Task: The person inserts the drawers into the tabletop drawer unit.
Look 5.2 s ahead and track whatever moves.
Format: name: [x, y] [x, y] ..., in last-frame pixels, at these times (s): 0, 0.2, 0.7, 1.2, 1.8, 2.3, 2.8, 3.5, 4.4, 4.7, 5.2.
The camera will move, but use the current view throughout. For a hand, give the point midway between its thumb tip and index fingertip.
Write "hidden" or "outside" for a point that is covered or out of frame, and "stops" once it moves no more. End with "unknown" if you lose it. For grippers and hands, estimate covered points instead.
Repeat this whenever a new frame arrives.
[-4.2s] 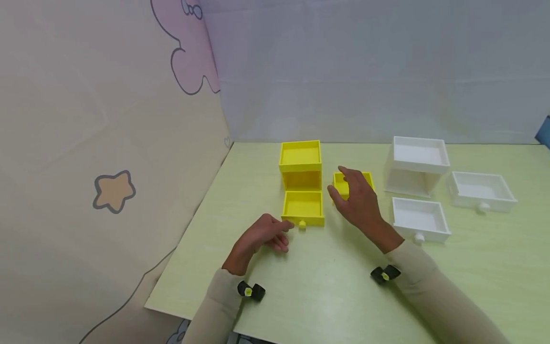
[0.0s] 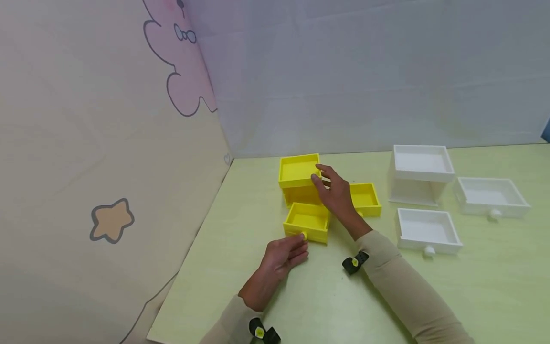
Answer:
yellow drawer with knob: [308, 222] [310, 224] [305, 222] [304, 220] [303, 216] [304, 212] stops
left hand: [303, 236] [302, 237] [301, 235] [301, 234] [302, 230] [302, 226] stops

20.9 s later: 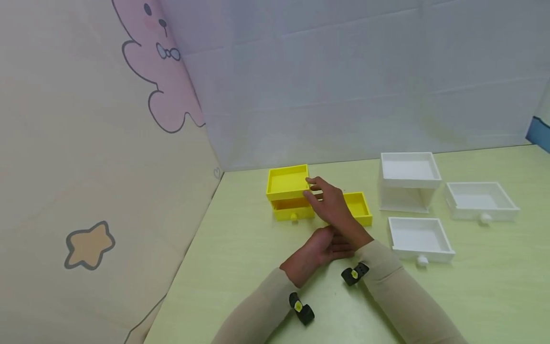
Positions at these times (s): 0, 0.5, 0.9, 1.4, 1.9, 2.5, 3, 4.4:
yellow drawer with knob: [354, 208] [354, 208] [354, 208] [353, 210] [344, 218] [340, 222] [331, 229] [320, 233]
left hand: [347, 226] [348, 225] [351, 228] [350, 229] [345, 232] [340, 235] [335, 243] [323, 250]

